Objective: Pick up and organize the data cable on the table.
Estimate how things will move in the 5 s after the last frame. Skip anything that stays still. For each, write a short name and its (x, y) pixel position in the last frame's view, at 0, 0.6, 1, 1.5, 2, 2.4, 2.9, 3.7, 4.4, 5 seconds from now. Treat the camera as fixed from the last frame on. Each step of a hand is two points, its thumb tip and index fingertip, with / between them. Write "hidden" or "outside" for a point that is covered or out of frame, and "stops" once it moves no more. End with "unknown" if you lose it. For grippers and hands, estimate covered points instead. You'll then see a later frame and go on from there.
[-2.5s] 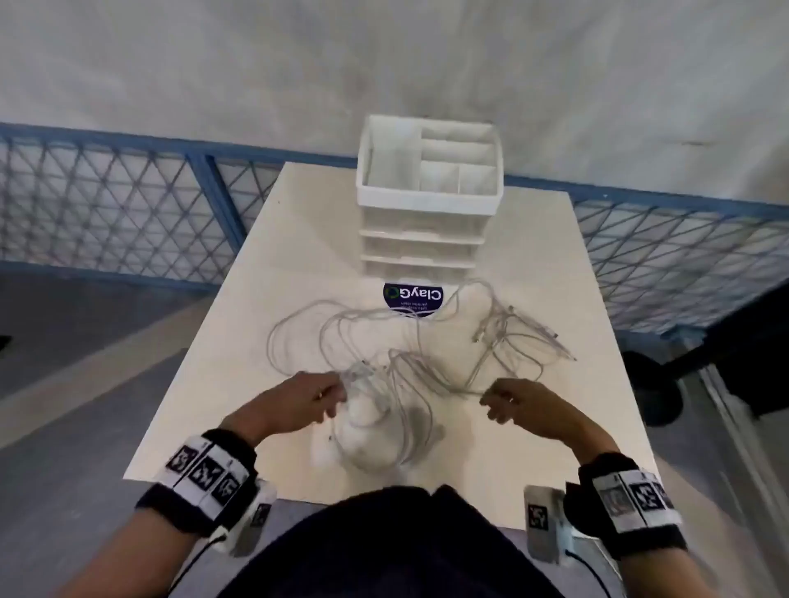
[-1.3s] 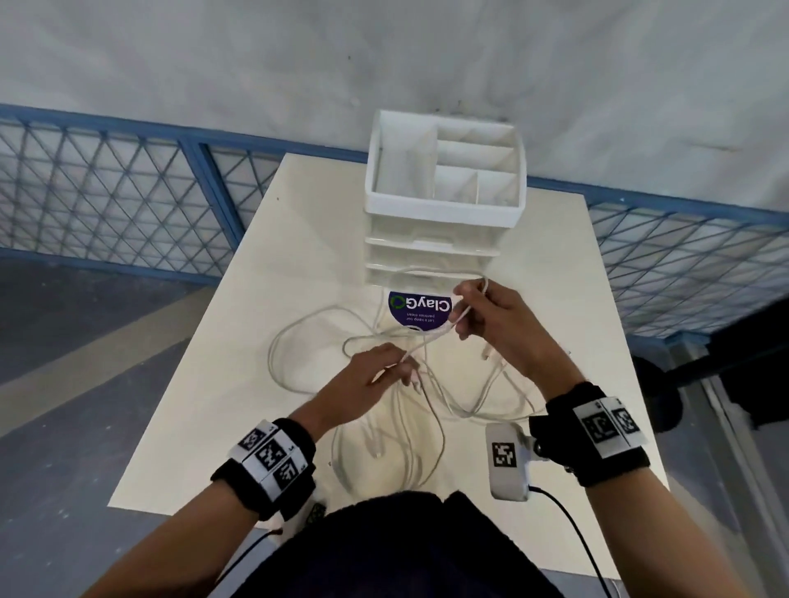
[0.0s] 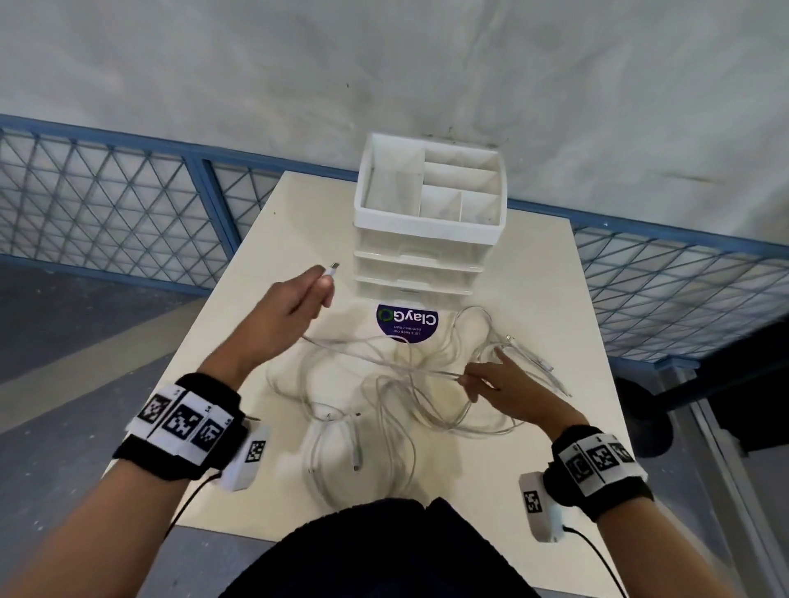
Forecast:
bunch of white data cables: (401, 385) (404, 390) (399, 399) (422, 413) (407, 407) (414, 421) (398, 417) (390, 429) (397, 409) (414, 417)
left hand: (327, 276)/(325, 305) (378, 265)/(373, 301) (303, 293)/(294, 302) (418, 290)/(428, 297) (351, 263)/(346, 280) (338, 443)/(325, 462) (337, 434)/(336, 455) (384, 320)/(397, 343) (293, 220)/(307, 249) (389, 298)/(378, 322)
right hand: (460, 377)/(470, 394) (425, 362)/(434, 367) (458, 320)/(451, 322) (431, 281)/(430, 301) (472, 339)/(467, 353) (515, 454)/(537, 477) (399, 420)/(403, 418) (394, 321)/(400, 315) (413, 368)/(435, 391) (430, 327)/(445, 358)

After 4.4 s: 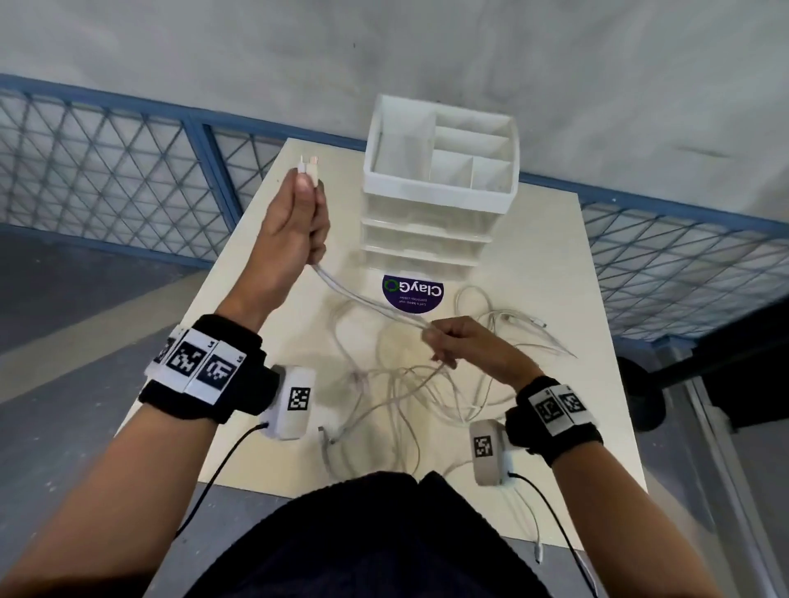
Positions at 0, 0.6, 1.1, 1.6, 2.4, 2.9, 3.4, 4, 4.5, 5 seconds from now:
bunch of white data cables: (407, 370) (424, 377) (437, 376) (449, 375) (450, 352) (449, 351) (453, 350) (435, 354) (417, 358) (425, 348)
left hand: (306, 176)/(320, 207) (402, 259)/(390, 284) (341, 278)/(328, 258) (418, 263)/(400, 272) (394, 204)/(383, 219) (419, 254)/(402, 211) (426, 216)/(398, 230) (418, 181)/(391, 198) (426, 239)/(401, 244) (392, 269)/(368, 277)
right hand: (422, 332)/(443, 355) (440, 292)/(455, 322) (471, 320)/(480, 348) (450, 310)/(459, 329) (455, 315)/(455, 302) (473, 272)/(471, 291) (474, 336)/(467, 333) (446, 310)/(439, 297) (433, 285)/(435, 288) (483, 280)/(473, 280)

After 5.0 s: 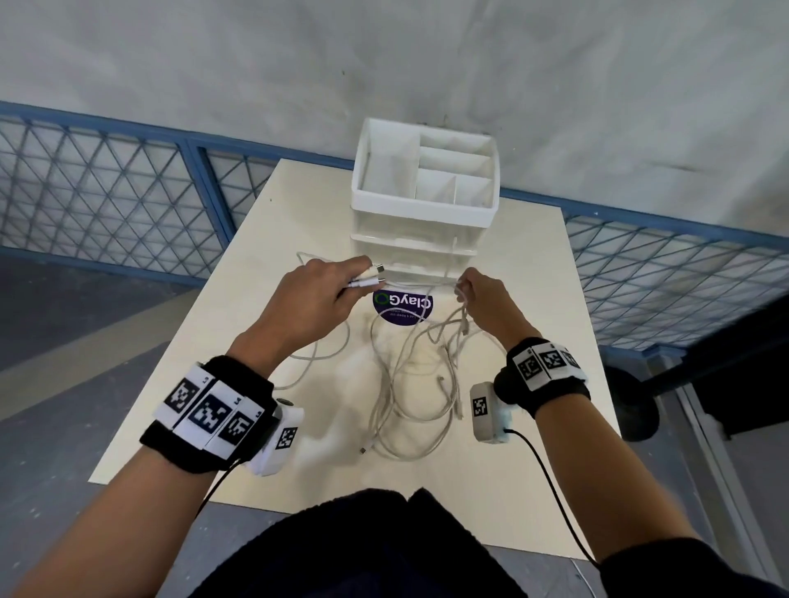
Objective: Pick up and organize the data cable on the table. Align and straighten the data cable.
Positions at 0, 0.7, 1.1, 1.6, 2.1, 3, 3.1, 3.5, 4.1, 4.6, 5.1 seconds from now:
bunch of white data cables: (413, 358) (412, 361) (405, 381) (415, 371) (404, 388) (392, 363) (403, 346) (416, 342) (398, 349) (402, 347) (415, 326)
left hand: (378, 281)/(354, 289) (386, 300)/(357, 311) (394, 320)/(379, 328) (345, 335)/(334, 338) (308, 335)/(279, 363) (344, 291)/(341, 309) (357, 264)/(361, 283) (432, 206)/(451, 222) (329, 103)/(355, 134) (286, 132)/(309, 160) (412, 284)/(400, 297)
right hand: (468, 292)/(459, 292) (486, 293)/(469, 292) (434, 367)/(441, 281) (549, 322)/(554, 356) (516, 414)/(516, 420) (396, 310)/(389, 310) (418, 269)/(412, 271) (444, 187)/(442, 185) (375, 328)/(357, 288) (414, 310)/(431, 333) (408, 225)/(415, 260)

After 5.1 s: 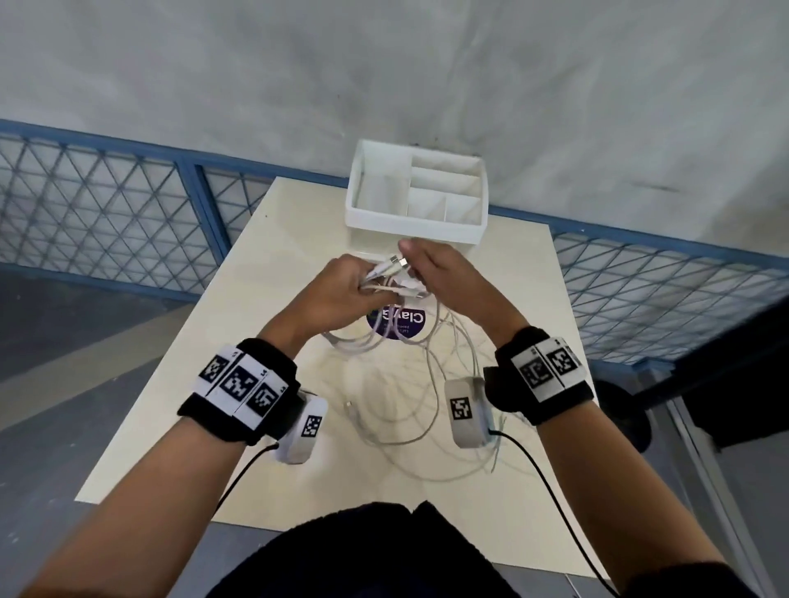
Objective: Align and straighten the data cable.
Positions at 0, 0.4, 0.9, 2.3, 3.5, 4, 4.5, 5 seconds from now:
bunch of white data cables: (407, 339) (407, 256) (416, 361) (422, 442) (409, 402) (400, 382) (374, 372) (384, 324)
left hand: (404, 298)/(392, 311) (333, 156)/(336, 182) (383, 278)/(367, 220) (371, 481)/(345, 476) (390, 378)/(371, 371) (400, 295)/(418, 300) (355, 251)/(373, 266) (260, 197)/(267, 217)
right hand: (400, 241)/(406, 275) (418, 299)/(438, 320) (419, 270)/(431, 289) (511, 476)/(537, 492) (418, 296)/(423, 289) (406, 308)/(430, 308) (348, 366)/(343, 335) (439, 348)/(470, 357)

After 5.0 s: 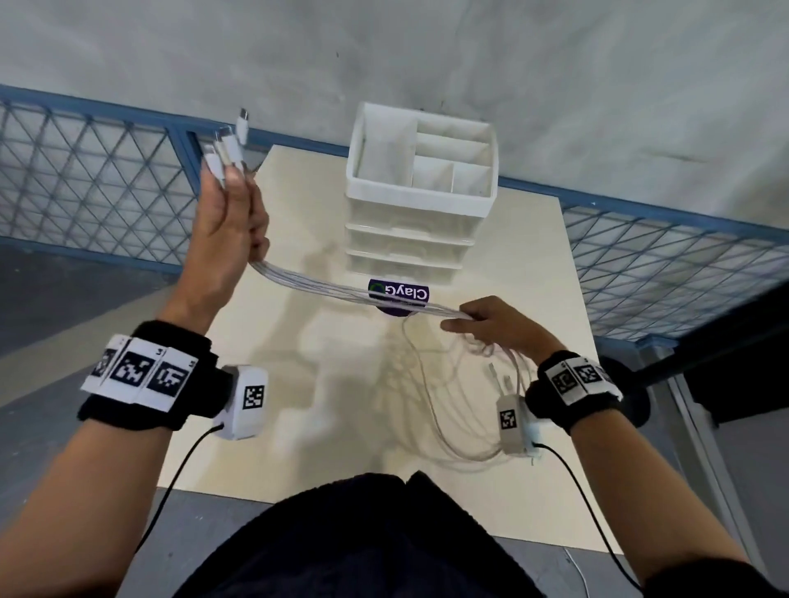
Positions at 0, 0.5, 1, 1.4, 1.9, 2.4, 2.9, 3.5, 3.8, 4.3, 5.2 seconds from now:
bunch of white data cables: (382, 302) (395, 322) (408, 248) (419, 263) (394, 302) (415, 258) (406, 320) (396, 409) (389, 394) (384, 348) (356, 294)
left hand: (243, 163)/(252, 186) (410, 306)/(405, 318) (386, 211)/(379, 247) (359, 213)/(348, 247) (346, 201)/(336, 236) (293, 188)/(283, 223) (286, 281)/(263, 300) (364, 375)/(343, 384) (362, 374)/(343, 384) (373, 249)/(375, 276) (263, 138)/(286, 171)
right hand: (439, 326)/(472, 335) (407, 297)/(411, 306) (436, 256)/(454, 276) (459, 297)/(445, 282) (463, 333)/(458, 280) (471, 304)/(506, 318) (574, 309)/(599, 356) (505, 413)/(516, 409) (479, 382)/(484, 379) (403, 249)/(416, 249) (410, 339)/(441, 345)

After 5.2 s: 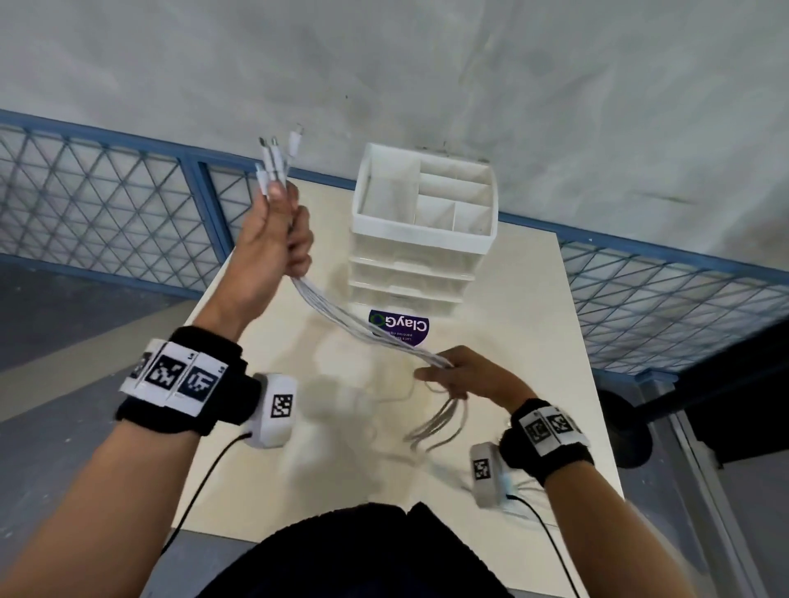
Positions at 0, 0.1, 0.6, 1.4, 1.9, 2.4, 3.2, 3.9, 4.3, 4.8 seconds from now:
bunch of white data cables: (364, 330) (378, 343) (411, 300) (422, 367) (394, 402) (385, 399) (390, 402) stops
left hand: (283, 183)/(303, 214) (313, 212)/(315, 241) (401, 292)/(391, 308) (352, 327)/(337, 339) (399, 303)/(395, 329) (385, 287)/(394, 305) (394, 288)/(396, 308) (396, 285)/(418, 314) (398, 292)/(408, 307) (407, 300)/(410, 303)
right hand: (414, 375)/(445, 382) (434, 367)/(465, 373) (430, 330)/(461, 345) (544, 388)/(573, 389) (433, 310)/(421, 294) (407, 281)/(398, 258) (403, 283)/(394, 251) (405, 293)/(396, 259) (413, 290)/(413, 276) (415, 290)/(412, 282)

